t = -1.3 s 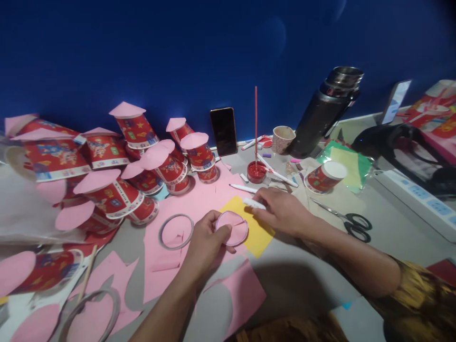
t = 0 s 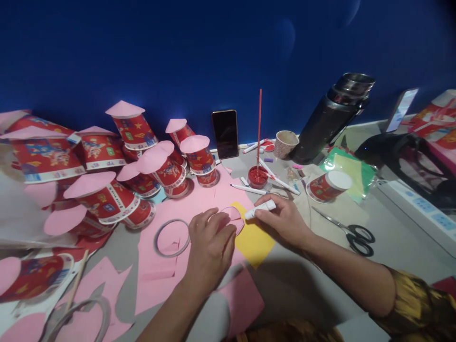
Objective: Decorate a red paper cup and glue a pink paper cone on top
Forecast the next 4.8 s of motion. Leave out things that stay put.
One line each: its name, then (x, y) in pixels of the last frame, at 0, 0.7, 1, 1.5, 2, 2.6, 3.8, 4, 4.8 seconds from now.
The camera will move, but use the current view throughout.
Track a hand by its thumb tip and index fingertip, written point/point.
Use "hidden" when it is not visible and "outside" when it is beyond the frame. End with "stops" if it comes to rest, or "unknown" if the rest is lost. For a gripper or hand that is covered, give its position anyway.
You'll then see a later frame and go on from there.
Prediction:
pink paper cone: (231, 220) (232, 224) (233, 224) (231, 222) (234, 224) (232, 224) (233, 224) (232, 222) (236, 231)
white glue stick: (260, 209) (257, 213) (256, 213) (246, 224) (253, 211) (250, 211) (251, 215) (246, 220) (255, 210)
left hand: (230, 230)/(236, 230) (226, 231)/(235, 224) (229, 233)/(235, 222) (230, 232)/(234, 230) (230, 233)/(234, 230) (231, 233)/(235, 231) (230, 234)/(235, 230) (229, 234)/(234, 229) (226, 228)/(228, 211)
right hand: (252, 213)/(254, 209) (252, 216)/(252, 212) (250, 216)/(250, 211) (239, 227)/(239, 223) (245, 212)/(246, 211) (241, 215)/(243, 212) (244, 217)/(245, 217) (238, 223)/(239, 222) (257, 211)/(257, 207)

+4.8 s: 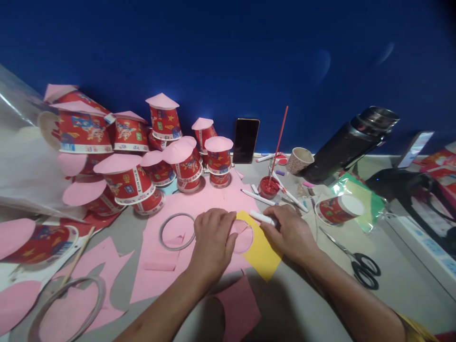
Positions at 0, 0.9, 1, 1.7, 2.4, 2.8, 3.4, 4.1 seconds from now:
pink paper cone: (242, 236) (244, 233) (244, 233) (246, 244) (249, 258) (250, 261) (249, 258) (250, 267)
left hand: (232, 230)/(237, 215) (233, 222)/(231, 228) (236, 223)/(232, 230) (241, 233)/(235, 236) (250, 241)/(245, 233) (253, 251)/(248, 248) (252, 254)/(245, 250) (254, 255)/(248, 259)
right hand: (265, 220)/(265, 216) (253, 236)/(254, 239) (255, 234)/(259, 242) (254, 237)/(263, 250) (251, 242)/(256, 252) (254, 246)/(255, 254) (258, 242)/(258, 253) (257, 253)/(257, 259)

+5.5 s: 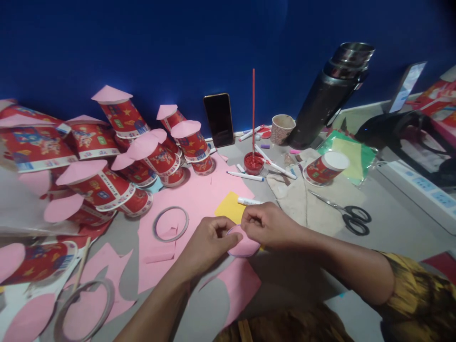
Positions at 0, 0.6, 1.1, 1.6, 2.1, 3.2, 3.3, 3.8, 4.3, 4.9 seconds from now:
pink paper cone: (244, 243) (238, 232) (237, 229) (239, 218) (239, 215) (239, 220) (237, 219) (238, 213) (237, 215) (202, 191)
left hand: (241, 236)/(236, 242) (236, 227)/(231, 236) (231, 222)/(229, 234) (241, 230)/(233, 203) (222, 212)/(227, 206) (239, 222)/(244, 224) (238, 222)/(243, 223) (239, 221)/(244, 220) (238, 222)/(242, 219) (199, 198)/(199, 206)
right hand: (250, 228)/(247, 234) (243, 221)/(257, 229) (244, 218)/(256, 228) (254, 208)/(245, 209) (255, 204)/(245, 206) (244, 204)/(253, 216) (246, 204)/(253, 217) (245, 203)/(254, 214) (243, 205)/(253, 216) (250, 203)/(259, 202)

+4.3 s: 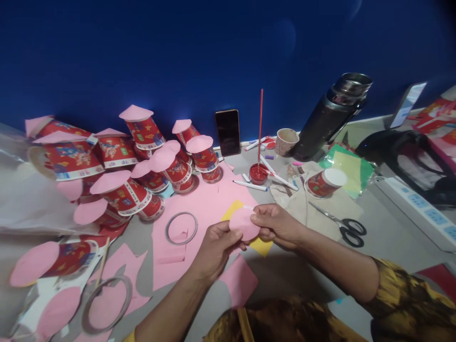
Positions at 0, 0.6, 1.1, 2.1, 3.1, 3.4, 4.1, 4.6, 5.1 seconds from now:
pink paper cone: (244, 224) (214, 202) (228, 211) (235, 211) (244, 222) (244, 225) (242, 218) stops
white glue stick: (248, 207) (251, 210) (257, 189) (262, 190) stops
left hand: (245, 231)/(248, 228) (213, 209)/(211, 215) (226, 215)/(224, 214) (237, 220)/(233, 229) (243, 229)/(243, 231) (243, 230)/(244, 238) (242, 223)/(241, 226) (242, 225)/(241, 223) (244, 225)/(246, 219)
right hand: (251, 217)/(258, 225) (256, 212)/(263, 211) (258, 196)/(261, 195) (247, 226)/(247, 220) (250, 232)/(245, 233) (248, 233)/(244, 237) (250, 225)/(245, 225) (250, 225)/(250, 227) (250, 227)/(244, 230)

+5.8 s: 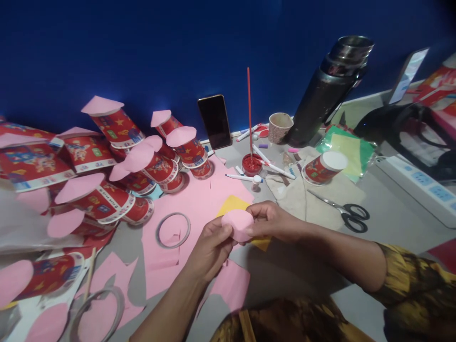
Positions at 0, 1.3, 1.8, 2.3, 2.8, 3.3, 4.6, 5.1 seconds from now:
pink paper cone: (237, 224) (234, 216) (237, 220) (240, 221) (239, 221) (237, 220) (236, 217) (235, 215)
left hand: (235, 224)/(244, 219) (233, 222)/(234, 216) (237, 227)/(237, 221) (238, 228)/(232, 227) (236, 223)/(228, 229) (235, 225)/(232, 225) (219, 283)/(221, 281) unknown
right hand: (244, 236)/(244, 231) (243, 234)/(246, 225) (245, 224)/(248, 223) (244, 234)/(246, 227) (245, 229)/(246, 224) (244, 225)/(246, 223) (243, 221)/(244, 224) (335, 160)/(342, 146)

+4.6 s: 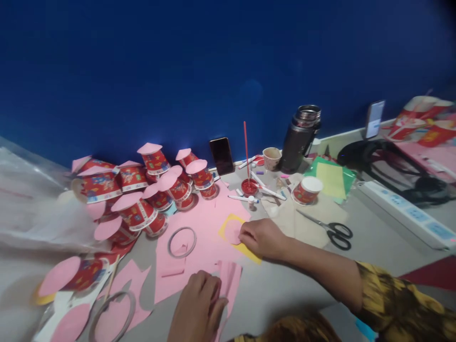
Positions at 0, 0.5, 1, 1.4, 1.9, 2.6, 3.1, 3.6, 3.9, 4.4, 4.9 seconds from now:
white glue stick: (252, 202) (252, 202) (252, 202) (252, 202) (252, 202) (252, 202) (252, 202) (251, 206) (235, 211) (239, 227) (248, 222)
red paper cup with white base: (307, 191) (308, 188) (294, 200) (232, 244) (220, 241) (221, 238) (219, 234) (220, 235) (212, 240) (217, 244) (224, 255)
right hand: (241, 235)/(243, 239) (304, 184)/(310, 174) (307, 185)/(301, 179) (238, 241)/(241, 214) (257, 223)/(254, 229) (272, 194)/(273, 196) (253, 211)/(253, 201) (247, 210)/(248, 208) (239, 217)/(233, 211) (236, 231)/(235, 228) (242, 224)/(246, 226)

